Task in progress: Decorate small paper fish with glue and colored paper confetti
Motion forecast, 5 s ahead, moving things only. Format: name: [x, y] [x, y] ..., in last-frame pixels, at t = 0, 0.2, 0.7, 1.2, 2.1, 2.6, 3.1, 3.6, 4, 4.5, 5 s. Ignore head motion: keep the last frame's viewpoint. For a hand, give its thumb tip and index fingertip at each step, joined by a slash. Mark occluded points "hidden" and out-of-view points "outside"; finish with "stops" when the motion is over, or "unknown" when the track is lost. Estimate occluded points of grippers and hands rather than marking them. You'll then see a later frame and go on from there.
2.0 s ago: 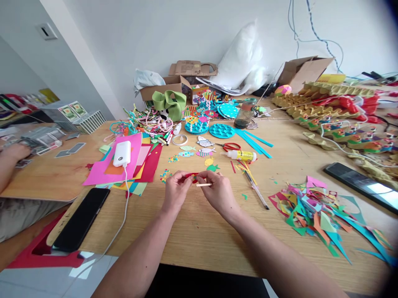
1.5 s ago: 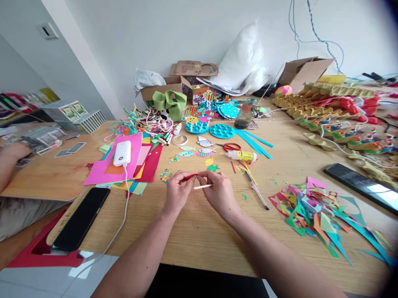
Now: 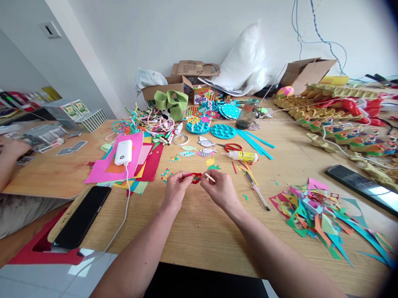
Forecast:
red paper fish with confetti dots: [195, 178] [192, 176] [146, 159] [145, 161] [150, 161] [155, 161] [156, 162] [152, 162] [152, 162] [160, 164] [154, 164]
thin wooden stick: [210, 178] [219, 173] [182, 183] [176, 183] [186, 165] [193, 160] [182, 159] [181, 159] [178, 161] [198, 156] [178, 157]
left hand: [195, 176]/[196, 176] [192, 174]/[191, 174] [142, 160]/[141, 159] [140, 161]/[139, 160] [146, 162]/[145, 161] [151, 162]/[150, 162] [152, 161]/[151, 163] [149, 161]/[147, 164] [148, 161]/[147, 164] [156, 161]/[155, 164] [151, 162]/[149, 164]
right hand: [202, 180]/[201, 182] [203, 177]/[203, 181] [189, 180]/[186, 182] [180, 177]/[177, 181] [182, 156]/[181, 170] [179, 159]/[183, 166] [173, 161]/[178, 170] [171, 162]/[175, 169] [170, 165]/[173, 173] [191, 154]/[191, 162] [170, 160]/[176, 168]

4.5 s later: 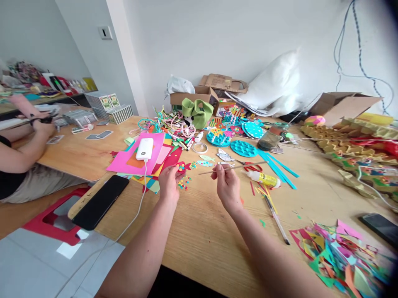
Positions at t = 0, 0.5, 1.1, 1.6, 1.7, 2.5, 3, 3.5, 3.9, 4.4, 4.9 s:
red paper fish with confetti dots: [182, 167] [176, 166] [174, 166] [201, 178] [206, 182] [212, 196] stops
thin wooden stick: [223, 169] [199, 164] [200, 165] [252, 188] [249, 194] [264, 184] [243, 177] [235, 179] [233, 180] stops
left hand: [179, 164]/[176, 166] [174, 163]/[171, 165] [172, 164]/[169, 165] [201, 175]/[198, 176] [205, 178]/[202, 179] [207, 190]/[208, 190] [204, 202]/[214, 198] [208, 212]/[219, 203] stops
right hand: [217, 165]/[213, 172] [192, 166]/[195, 175] [193, 167]/[194, 175] [231, 179]/[225, 182] [227, 184]/[223, 186] [248, 176]/[239, 180] [232, 174]/[228, 184] [224, 179]/[222, 189] stops

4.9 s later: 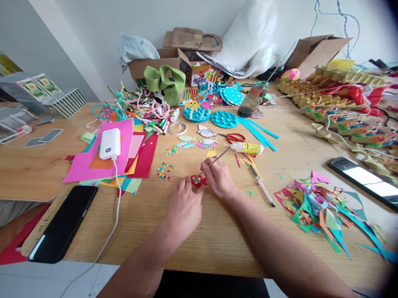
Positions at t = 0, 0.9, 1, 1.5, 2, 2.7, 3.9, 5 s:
left hand: [197, 198]/[203, 187] [196, 198]/[202, 188] [196, 198]/[202, 188] [196, 198]/[202, 188] [196, 199]/[202, 188] [192, 192]/[196, 184] [189, 187]/[195, 180] [189, 191]/[200, 186]

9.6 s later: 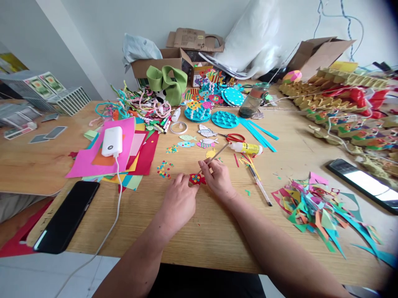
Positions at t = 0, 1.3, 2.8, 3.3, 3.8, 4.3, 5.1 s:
red paper fish with confetti dots: [196, 179] [196, 178] [191, 168] [189, 170] [193, 173] [193, 176] [198, 183]
thin wooden stick: [213, 158] [217, 158] [208, 154] [211, 158] [206, 156] [204, 157] [202, 160]
left hand: [192, 192]/[197, 191] [192, 192]/[199, 190] [181, 165]/[182, 157] [188, 169]/[187, 166] [193, 173]/[192, 170] [193, 174]/[191, 175] [197, 182]/[195, 182]
right hand: [201, 161]/[204, 172] [204, 160]/[207, 173] [199, 169]/[204, 174] [198, 170]/[202, 172] [197, 174]/[199, 175] [197, 177]/[199, 176] [200, 180]/[199, 180]

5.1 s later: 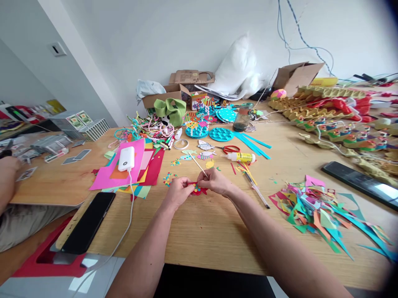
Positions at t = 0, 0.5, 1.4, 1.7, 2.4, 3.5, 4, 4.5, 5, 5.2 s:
red paper fish with confetti dots: [198, 189] [197, 187] [198, 189] [198, 189] [193, 182] [195, 186] [192, 185] [196, 187] [195, 187] [190, 181]
left hand: [198, 188]/[196, 188] [199, 187]/[195, 188] [196, 189]/[195, 190] [197, 188]/[194, 189] [194, 183]/[194, 183] [194, 185]/[194, 185] [193, 182]/[192, 183] [195, 187]/[194, 187] [195, 186]/[193, 186] [192, 181]/[190, 182]

